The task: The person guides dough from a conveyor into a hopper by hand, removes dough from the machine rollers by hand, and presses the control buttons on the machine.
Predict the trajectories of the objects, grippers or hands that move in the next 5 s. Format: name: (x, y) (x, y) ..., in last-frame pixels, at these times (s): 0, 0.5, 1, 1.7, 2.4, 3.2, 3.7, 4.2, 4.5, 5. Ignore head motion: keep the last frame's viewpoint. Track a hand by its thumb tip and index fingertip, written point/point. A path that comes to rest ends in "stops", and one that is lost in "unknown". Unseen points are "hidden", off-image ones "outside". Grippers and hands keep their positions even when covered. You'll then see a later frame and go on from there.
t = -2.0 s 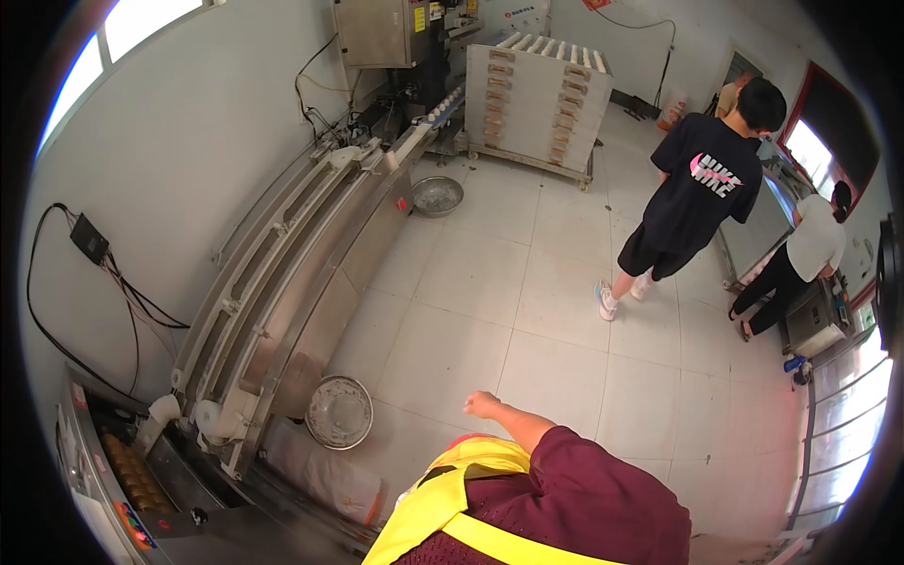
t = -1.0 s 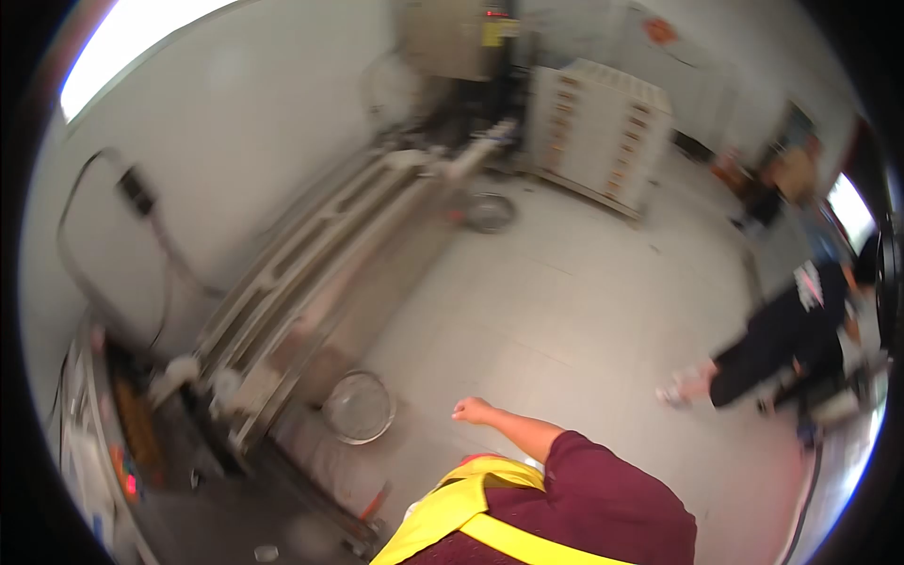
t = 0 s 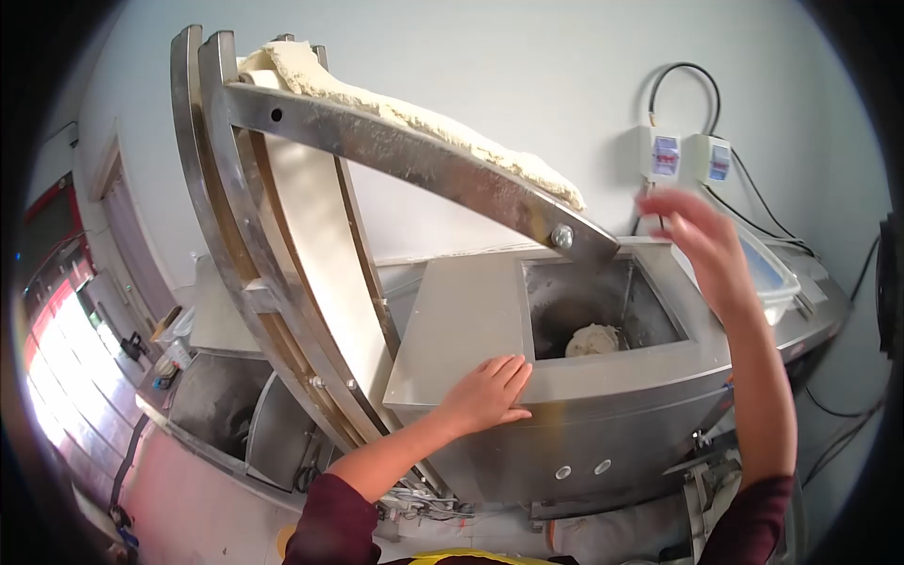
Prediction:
long strip of dough: (417, 121) (418, 132) (412, 178) (412, 178) (412, 178) (412, 178) (420, 134) (472, 149) (453, 133) (464, 136)
left hand: (527, 414)/(526, 368) (526, 410)/(531, 361) (517, 411)/(531, 362) (527, 388)/(523, 368) (540, 387)/(525, 366) (520, 411)/(529, 363) stops
right hand: (670, 224)/(646, 201) (516, 171)/(482, 131) (665, 309)/(663, 270) (700, 346)/(699, 325) (684, 344)/(685, 329) (685, 344)/(687, 315) (522, 172)/(503, 134) (608, 229)/(579, 173) (527, 162)/(504, 131) (512, 170)/(496, 130)

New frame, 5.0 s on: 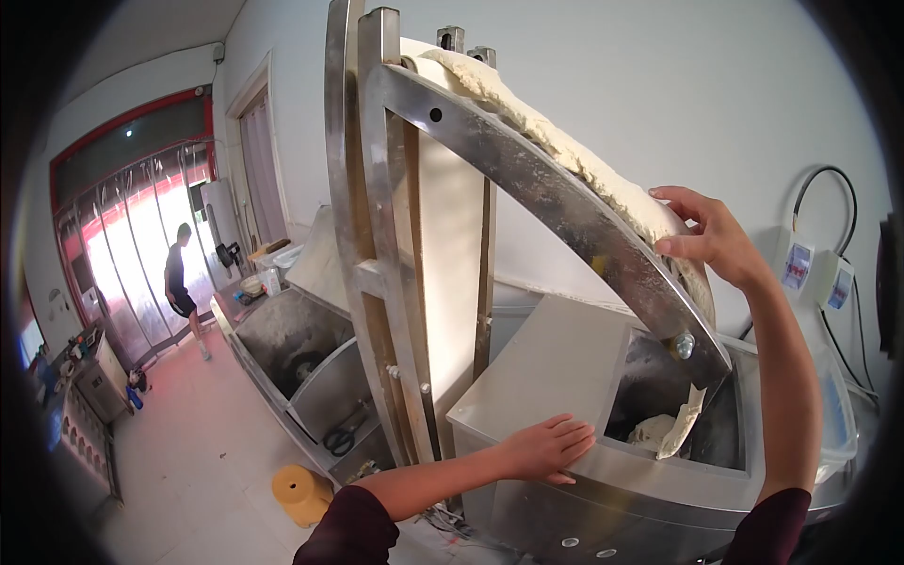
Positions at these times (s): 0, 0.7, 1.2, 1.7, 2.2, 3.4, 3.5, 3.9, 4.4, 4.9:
long strip of dough: (621, 195) (626, 202) (629, 206) (645, 226) (688, 295) hidden hidden hidden hidden hidden
left hand: (570, 479)/(591, 438) (571, 478)/(592, 437) (568, 479)/(592, 437) (570, 479)/(591, 437) (568, 478)/(594, 439) (571, 488)/(590, 434) (573, 483)/(591, 431) (430, 520)/(441, 502) (375, 506)/(383, 490) (464, 465)/(470, 440)
right hand: (658, 250)/(653, 197) (696, 275)/(678, 224) (707, 299)/(689, 250) (713, 325)/(704, 276) (723, 403)/(720, 366) (689, 438)/(691, 435) (681, 432)/(685, 424) (611, 428)/(622, 434) (610, 421)/(623, 436) (717, 417)/(723, 409)

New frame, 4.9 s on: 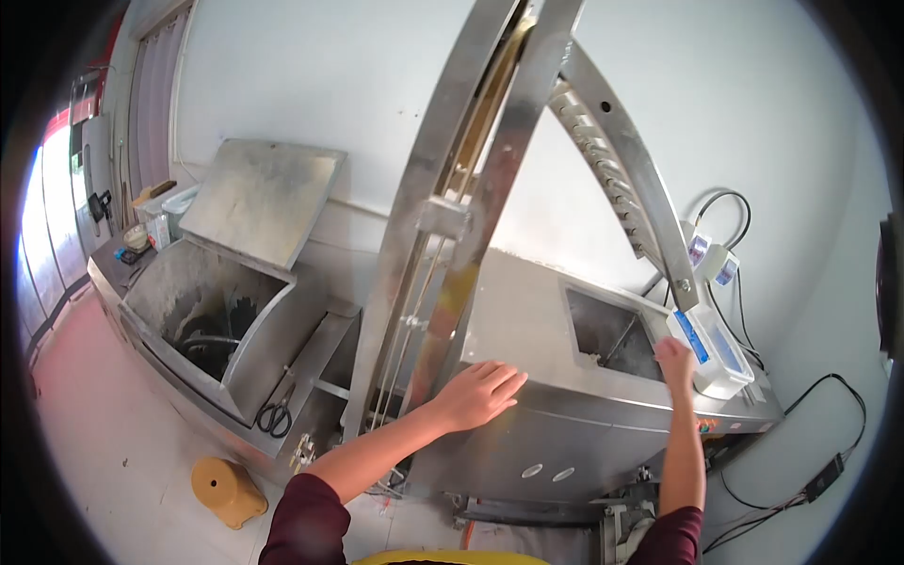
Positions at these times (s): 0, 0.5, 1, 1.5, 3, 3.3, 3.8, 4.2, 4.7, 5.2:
short strip of dough: hidden hidden hidden hidden hidden hidden (540, 25) (594, 46) (608, 58) (614, 71)
left hand: (513, 401)/(524, 374) (548, 360)/(546, 335) (544, 359)/(540, 341) (543, 359)/(537, 345) stops
right hand: (663, 342)/(663, 338) (682, 130)/(681, 108) (553, 31)/outside (559, 16)/(548, 4) (561, 42)/(552, 29) (569, 49)/(561, 31) (582, 54)/(573, 33) (593, 60)/(582, 38) (609, 74)/(598, 50) (622, 89)/(612, 64)

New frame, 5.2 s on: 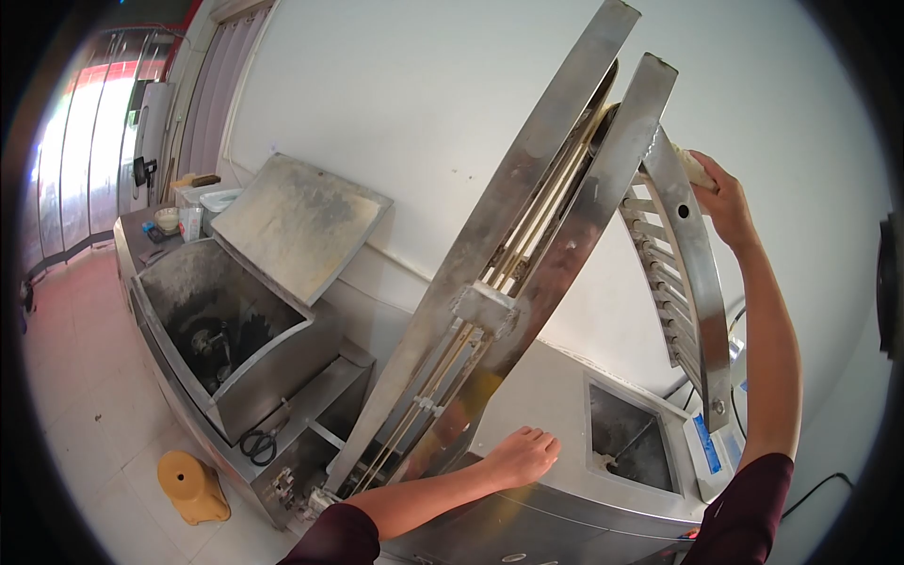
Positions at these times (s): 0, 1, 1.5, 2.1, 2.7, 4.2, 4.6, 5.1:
short strip of dough: (689, 165) (685, 198) (684, 214) (701, 300) (656, 471) hidden hidden hidden
left hand: (553, 458)/(549, 449) (552, 458)/(556, 446) (552, 455)/(559, 445) (525, 442)/(528, 435) (543, 447)/(549, 440) (224, 397)/(222, 376) (216, 396)/(213, 386) (199, 378)/(198, 371)
right hand: (693, 185)/(685, 155) (703, 227)/(696, 199) (700, 244)/(699, 217) (719, 320)/(723, 302) (673, 484)/(683, 465) outside (291, 524)/(292, 522) (286, 507)/(288, 503)

